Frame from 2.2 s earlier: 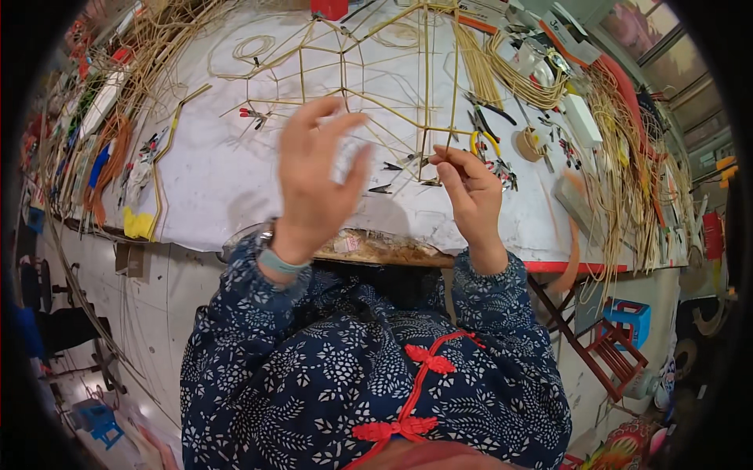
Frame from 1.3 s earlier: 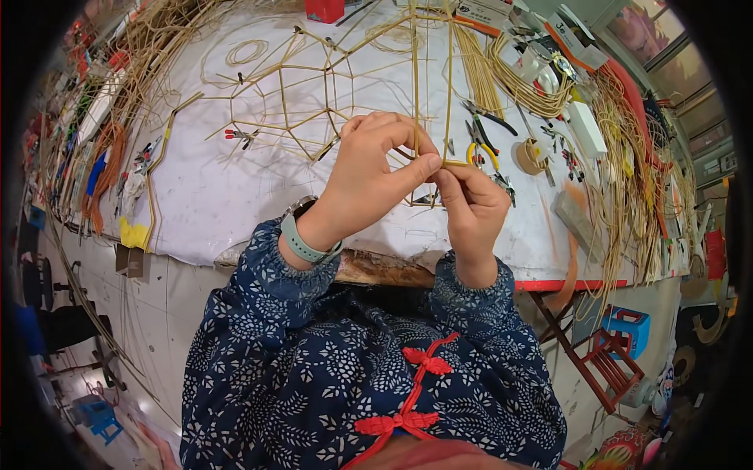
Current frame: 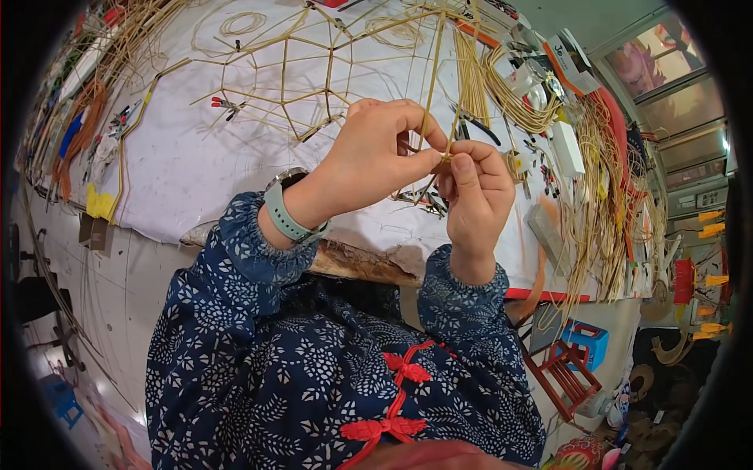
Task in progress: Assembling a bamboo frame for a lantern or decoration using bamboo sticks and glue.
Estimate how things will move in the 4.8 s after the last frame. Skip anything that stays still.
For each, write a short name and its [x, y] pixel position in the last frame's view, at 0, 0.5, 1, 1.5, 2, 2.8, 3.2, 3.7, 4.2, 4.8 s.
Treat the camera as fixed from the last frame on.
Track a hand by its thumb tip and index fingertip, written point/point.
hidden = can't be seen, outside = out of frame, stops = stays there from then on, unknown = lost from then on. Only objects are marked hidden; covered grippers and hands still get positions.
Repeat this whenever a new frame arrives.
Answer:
left hand: [435, 155]/[427, 152] [430, 157]/[427, 151] [431, 158]/[425, 152] [425, 159]/[420, 157] [425, 143]/[421, 150] [427, 136]/[425, 146] [425, 142]/[424, 143] [302, 163]/[304, 178] [311, 187]/[304, 196] [306, 192]/[300, 199]
right hand: [456, 154]/[446, 148] [456, 158]/[452, 144] [443, 169]/[454, 147] [439, 166]/[445, 152] [442, 165]/[443, 154] [445, 161]/[442, 151] [449, 160]/[445, 145] [491, 213]/[490, 208] [478, 223]/[479, 220] [489, 228]/[490, 225]

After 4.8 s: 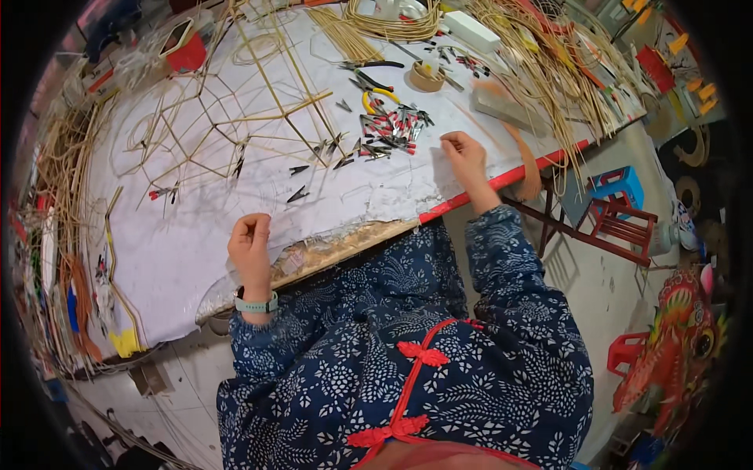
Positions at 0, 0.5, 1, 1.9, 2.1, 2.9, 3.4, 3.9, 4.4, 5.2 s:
bamboo lantern frame: [229, 117] [229, 117] [229, 117] [229, 117] [229, 117] [229, 117] [223, 92] [227, 105] stops
left hand: [264, 215]/[263, 224] [272, 219]/[270, 228] [249, 218]/[260, 235] [342, 259]/[346, 260] [340, 257]/[343, 256] [301, 166]/[295, 149] [293, 116]/[280, 96] [330, 142]/[323, 134] [321, 141]/[323, 130] [303, 141]/[315, 121]
right hand: [447, 140]/[447, 137] [492, 122]/[495, 125] [496, 125]/[495, 126] [367, 261]/[365, 265] [367, 262]/[367, 269] [379, 143]/[377, 146] [321, 99]/[319, 106] [329, 119]/[328, 124] [330, 124]/[330, 126] [326, 133]/[332, 120]

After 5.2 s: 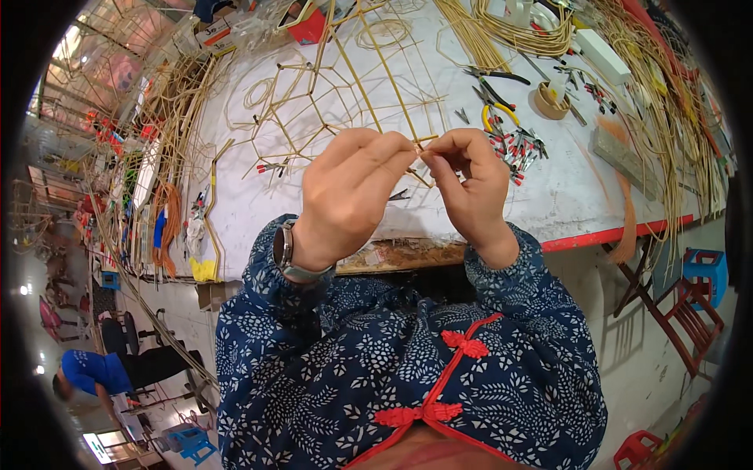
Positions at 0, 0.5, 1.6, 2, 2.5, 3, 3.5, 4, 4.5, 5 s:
bamboo lantern frame: [339, 100] [334, 97] [330, 106] [333, 107] [330, 105] [330, 106] [332, 106] [336, 110] [331, 119] [332, 119]
white glue bottle: hidden hidden hidden hidden hidden hidden hidden hidden [571, 77] [506, 181]
left hand: [398, 168]/[411, 154] [411, 158]/[413, 142] [427, 136]/[424, 130] [430, 136]/[427, 130] [428, 139]/[423, 132] [423, 147]/[421, 139] [424, 150]/[419, 142] [414, 167]/[418, 150] [421, 176]/[423, 157] [414, 174]/[415, 157]
right hand: [428, 157]/[435, 146] [441, 149]/[441, 141] [440, 149]/[439, 145] [443, 148]/[442, 144] [451, 151]/[450, 137] [433, 141]/[411, 143] [439, 140]/[440, 130] [464, 139]/[466, 127] [555, 78]/[572, 76] [494, 196]/[491, 155]

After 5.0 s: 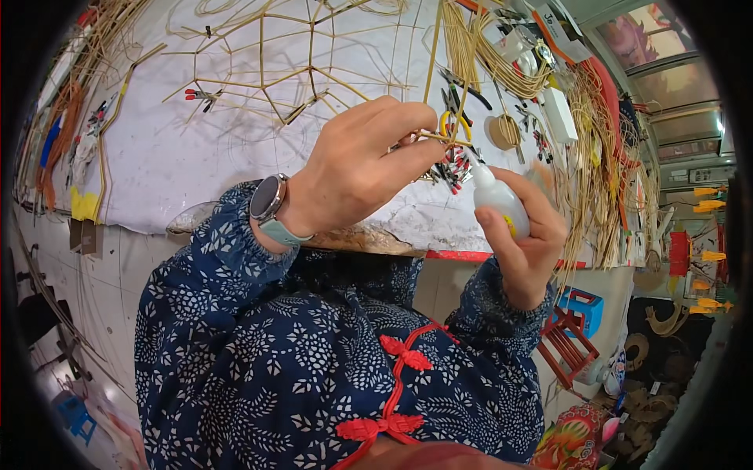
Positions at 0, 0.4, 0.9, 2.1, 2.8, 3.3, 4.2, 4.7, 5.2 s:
bamboo lantern frame: [318, 59] [315, 60] [314, 60] [318, 65] [323, 67] [321, 62] [336, 55] [362, 62] [365, 66]
left hand: [412, 160]/[431, 147] [420, 161]/[430, 147] [421, 160]/[431, 146] [213, 154]/[211, 143] [219, 140]/[220, 136] [232, 144]/[236, 130] [283, 90]/[296, 84] [295, 93]/[310, 70] [295, 91]/[307, 63]
right hand: [483, 211]/[492, 174] [484, 200]/[491, 161] [494, 191]/[500, 154] [495, 153]/[505, 147] [413, 178]/[418, 164] [407, 174]/[411, 159] [466, 125]/[465, 118] [495, 131]/[498, 111] [506, 127]/[506, 103]

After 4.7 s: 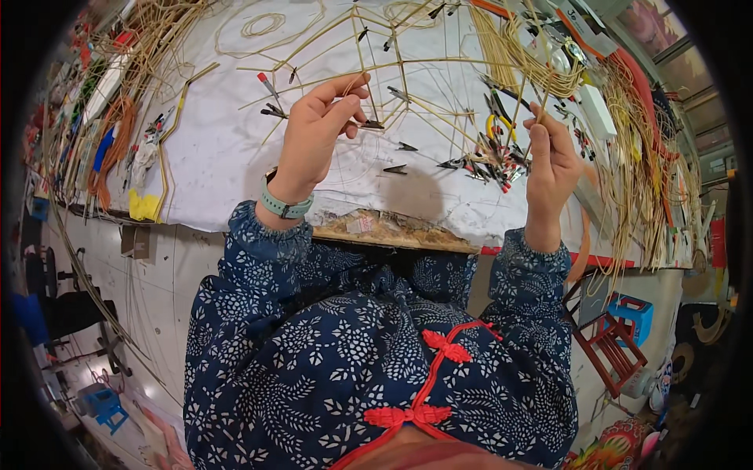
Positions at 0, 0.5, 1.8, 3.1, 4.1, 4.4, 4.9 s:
bamboo lantern frame: [412, 70] [415, 74] [389, 78] [382, 95] [388, 65] [403, 74] [397, 73]
black metal clip: [372, 125] [372, 125] [372, 125] [372, 125] [422, 124] [438, 124] [457, 152]
left hand: [356, 99]/[367, 80] [356, 98]/[364, 73] [359, 126]/[360, 105] [316, 144]/[308, 124] [398, 114]/[391, 108] [408, 129]/[402, 121] [407, 121]/[400, 118]
right hand: [533, 125]/[534, 107] [542, 121]/[540, 99] [503, 156]/[498, 143] [543, 185]/[555, 163] [391, 115]/[385, 104] [414, 146]/[405, 132] [430, 157]/[424, 141]

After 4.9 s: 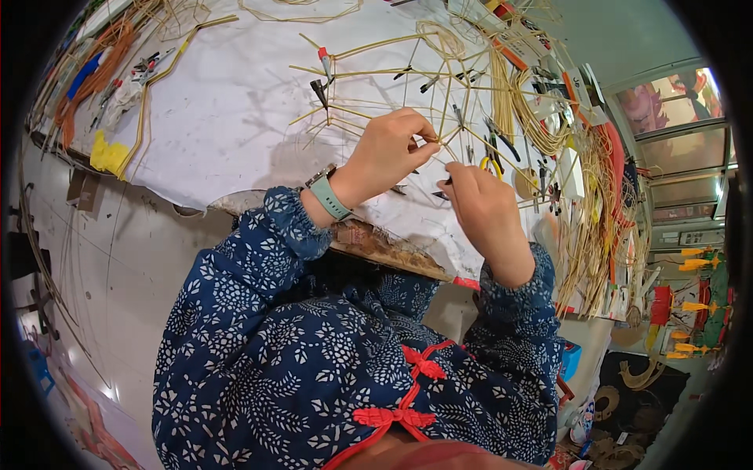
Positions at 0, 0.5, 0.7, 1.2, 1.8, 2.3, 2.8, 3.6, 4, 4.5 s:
bamboo lantern frame: [441, 100] [442, 94] [436, 91] [438, 98] [413, 98] [415, 112] stops
left hand: [437, 149]/[431, 144] [445, 147]/[435, 145] [442, 146]/[432, 145] [439, 142]/[431, 141] [421, 141]/[423, 127] [331, 172]/[332, 171] [327, 168]/[330, 168] [344, 197]/[350, 187] [388, 243]/[389, 236] [396, 216]/[397, 215]
right hand: [448, 190]/[450, 174] [458, 110]/[459, 103] [452, 117]/[452, 107] [461, 180]/[460, 161] [460, 221]/[461, 210] [482, 234]/[483, 230] [525, 252]/[527, 253] [514, 252]/[516, 252] [407, 252]/[411, 249] [410, 239]/[399, 243]

